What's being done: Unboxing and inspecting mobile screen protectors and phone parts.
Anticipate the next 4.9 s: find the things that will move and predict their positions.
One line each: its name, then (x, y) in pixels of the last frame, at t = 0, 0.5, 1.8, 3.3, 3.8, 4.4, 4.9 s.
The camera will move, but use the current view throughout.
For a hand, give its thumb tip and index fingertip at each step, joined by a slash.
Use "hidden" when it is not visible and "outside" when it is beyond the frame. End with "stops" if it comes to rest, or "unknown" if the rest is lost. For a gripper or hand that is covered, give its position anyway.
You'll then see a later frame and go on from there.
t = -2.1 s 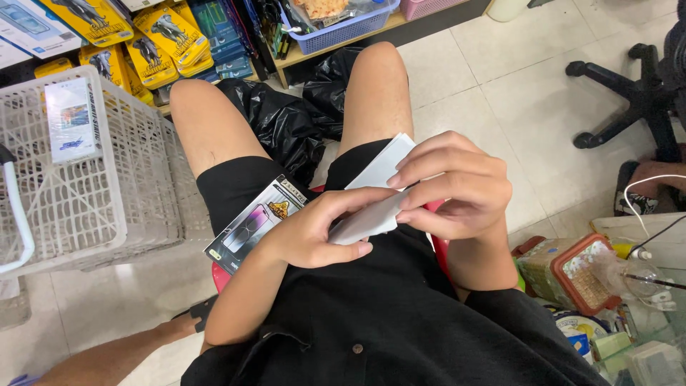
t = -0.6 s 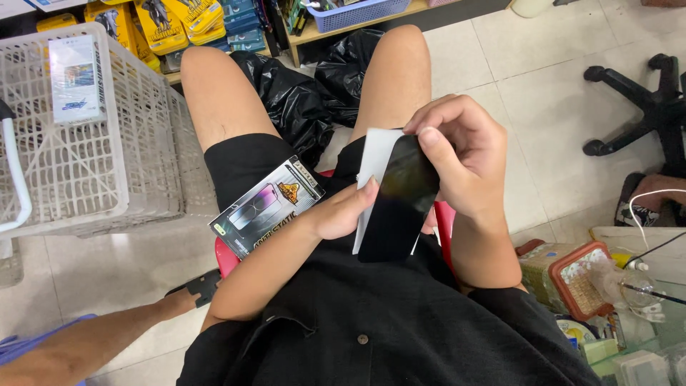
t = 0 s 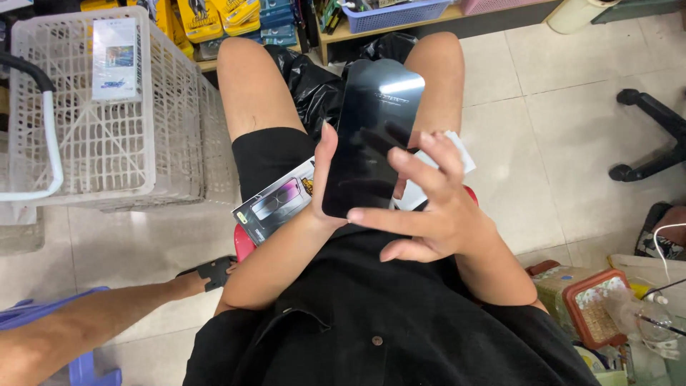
printed screen protector box: (279, 202) (279, 202) (279, 202) (279, 202) (279, 202) (279, 202) (306, 187)
white protective sleeve: hidden hidden (404, 148) (404, 162) (405, 162) (392, 162) (462, 122)
glossy black screen protector: (370, 139) (373, 135) (421, 197) (531, 146) (492, 139) hidden hidden
left hand: (319, 125)/(395, 149) (324, 118)/(408, 130) (393, 173)/(431, 204) (406, 176)/(406, 162) (403, 168)/(403, 156) (391, 163)/(392, 149) (329, 218)/(317, 153)
right hand: (383, 260)/(362, 212) (342, 264)/(319, 222) (509, 102)/(464, 68) (602, 145)/(642, 125) (529, 129)/(574, 117) (406, 179)/(407, 134) (487, 126)/(491, 111)

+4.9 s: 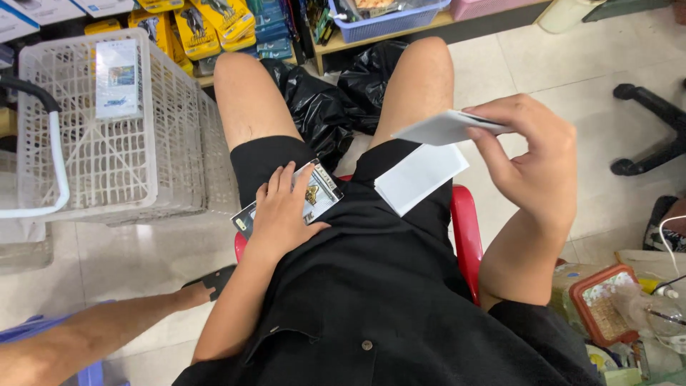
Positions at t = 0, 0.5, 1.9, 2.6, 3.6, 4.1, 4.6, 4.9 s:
printed screen protector box: (300, 197) (327, 228) (306, 186) (347, 197) (356, 224) (337, 185) (334, 183) (337, 179)
white protective sleeve: (445, 128) (429, 201) (370, 229) (371, 241) (391, 269) (377, 256) (368, 239) (371, 239)
left hand: (326, 226)/(311, 163) (334, 218)/(335, 158) (330, 189)/(314, 189) (346, 208)/(342, 179) (337, 289)/(363, 184) (355, 213)/(339, 151) (357, 203)/(332, 144) (353, 204)/(325, 142)
right hand: (470, 131)/(471, 116) (463, 173)/(468, 161) (391, 237)/(381, 230) (387, 224)/(378, 211) (399, 249)/(390, 244) (404, 260)/(403, 251) (393, 241)/(400, 238) (389, 238)/(388, 230)

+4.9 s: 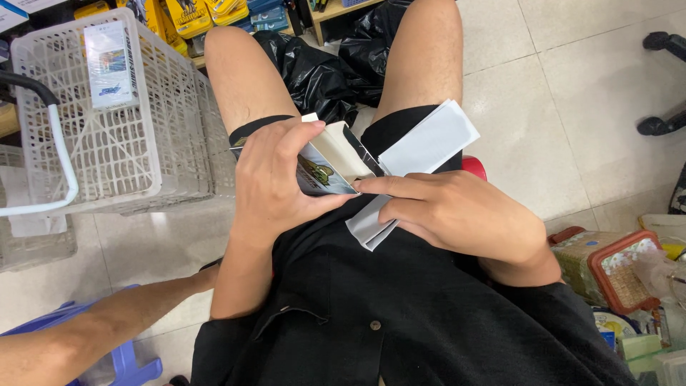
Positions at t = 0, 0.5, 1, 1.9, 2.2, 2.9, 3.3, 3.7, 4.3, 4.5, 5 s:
printed screen protector box: (327, 163) (325, 167) (311, 161) (321, 171) (323, 170) (299, 186) (261, 211) stops
white protective sleeve: (371, 223) (365, 224) (384, 221) (368, 152) hidden hidden hidden hidden hidden hidden hidden
white protective sleeve: (429, 142) (429, 142) (429, 142) (429, 142) (429, 142) (429, 145) (428, 129) (416, 195) (397, 193) (395, 203) (398, 193)
glossy black screen protector: hidden hidden hidden hidden hidden hidden hidden hidden (434, 171) (433, 182) (472, 159)
left hand: (352, 186)/(313, 123) (360, 192)/(322, 126) (348, 178)/(301, 117) (363, 193)/(325, 123) (355, 203)/(325, 123) (331, 186)/(301, 137) (368, 179)/(365, 132) (403, 239)/(445, 199) (396, 224)/(422, 162) (399, 232)/(424, 168) (390, 220)/(418, 184)
right hand: (389, 222)/(389, 213) (386, 228)/(395, 222) (421, 219)/(425, 210) (389, 164)/(410, 136) (415, 146)/(419, 104) (452, 108)/(459, 93) (453, 102)/(454, 89) (446, 160)/(451, 148) (433, 183)/(444, 174) (432, 176)/(441, 162) (528, 139)/(529, 129)

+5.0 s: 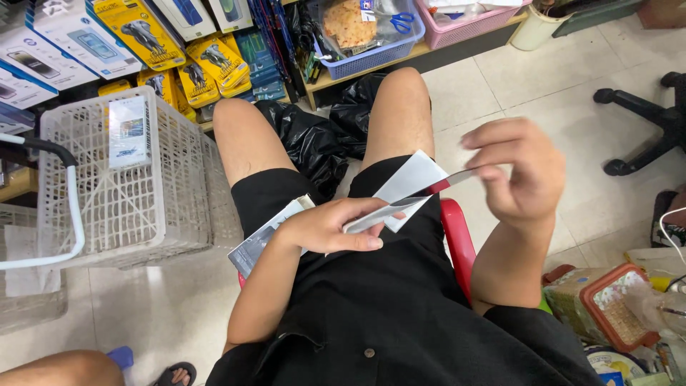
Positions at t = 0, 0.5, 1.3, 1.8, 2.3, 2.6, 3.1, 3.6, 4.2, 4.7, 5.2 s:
white protective sleeve: (381, 216) (379, 206) (298, 136) (277, 140) (268, 143) (268, 147) (293, 144) (347, 161) (374, 183) (367, 193) (362, 212)
glossy black screen protector: (439, 186) (396, 216) (336, 162) (323, 172) (317, 178) (322, 167) (344, 168) (384, 191) (418, 181) (467, 172) (472, 169)
left hand: (379, 246)/(403, 215) (369, 218)/(421, 206) (291, 167)/(361, 160) (277, 174)/(348, 153) (272, 176)/(337, 148) (278, 176)/(345, 148) (305, 172)/(356, 156) (352, 184)/(402, 198) (374, 206)/(405, 182) (360, 188)/(364, 176) (374, 196)/(368, 183)
right hand: (478, 167)/(480, 160) (417, 160)/(419, 163) (368, 265)/(335, 216) (348, 301)/(309, 255) (347, 302)/(308, 252) (347, 297)/(313, 247) (385, 265)/(330, 214) (434, 208)/(378, 144) (427, 178)/(432, 151) (520, 153)/(521, 138) (529, 159)/(566, 141)

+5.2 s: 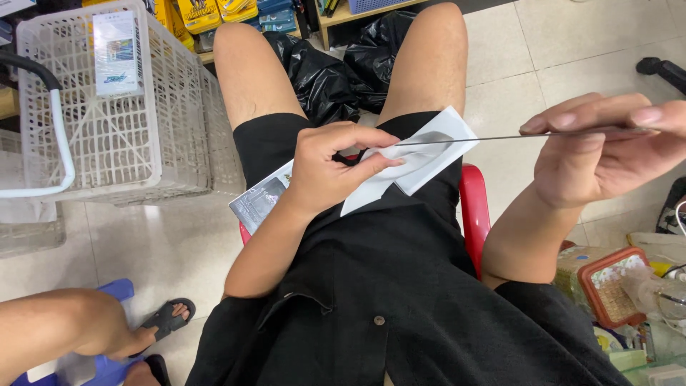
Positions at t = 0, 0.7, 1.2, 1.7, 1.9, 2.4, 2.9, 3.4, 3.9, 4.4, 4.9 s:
printed screen protector box: (263, 197) (263, 197) (263, 197) (263, 197) (263, 197) (308, 175) (329, 160) (325, 162) (332, 168) (340, 171) (350, 168)
white protective sleeve: (388, 175) (400, 145) (382, 150) (385, 146) (399, 135) (395, 134) (388, 140) (399, 161) (396, 167) (407, 171) hidden
glossy black screen protector: (514, 136) (446, 113) (411, 129) hidden hidden hidden hidden hidden hidden hidden hidden
left hand: (395, 158)/(391, 142) (391, 147)/(384, 135) (381, 141)/(377, 127) (388, 145)/(385, 129) (387, 162)/(389, 135) (330, 204)/(321, 149) (351, 178)/(326, 116) (353, 174)/(324, 128) (364, 184)/(335, 125) (372, 190)/(344, 142) (373, 194)/(349, 131)
right hand: (587, 131)/(641, 112) (479, 122)/(518, 97) (431, 139)/(434, 129) (389, 154)/(395, 111) (395, 140)/(386, 116) (406, 132)/(420, 123) (410, 137)/(433, 129) (420, 156)/(441, 144) (407, 167)/(414, 145) (426, 167)/(434, 146) (405, 182)/(403, 124)

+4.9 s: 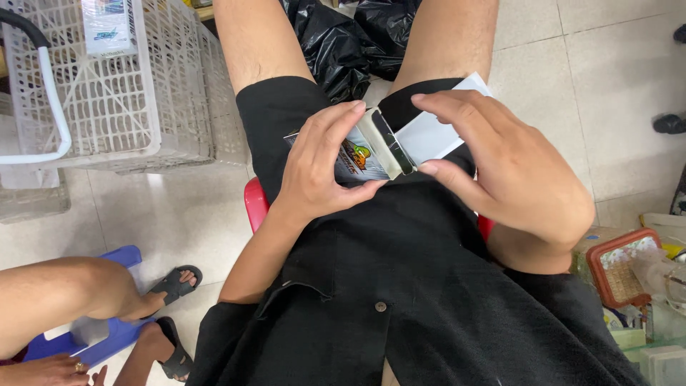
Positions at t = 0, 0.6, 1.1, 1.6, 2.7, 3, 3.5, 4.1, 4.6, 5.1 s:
printed screen protector box: (359, 150) (323, 153) (324, 155) (272, 196) stops
white protective sleeve: (437, 129) (447, 124) (468, 106) (457, 160) (443, 186) (430, 190) (392, 118) (418, 136) (312, 52) (302, 61)
matte black screen protector: hidden hidden hidden hidden (486, 178) (473, 186) (675, 143) (432, 176) (363, 108) (358, 103)
left hand: (382, 176)/(359, 106) (348, 180)/(331, 108) (357, 166)/(339, 108) (450, 221)/(473, 187) (433, 227)/(459, 174) (434, 224)/(459, 169) (405, 177)/(425, 139) (396, 171)/(449, 165) (324, 102)/(404, 91) (305, 101)/(358, 93)
right hand: (421, 166)/(422, 98) (459, 130)/(486, 74) (500, 86)/(506, 82) (486, 139)/(503, 120) (574, 137)/(577, 124) (471, 183)/(479, 165) outside (484, 124)/(494, 113) (388, 225)/(383, 179) (352, 252)/(321, 196)

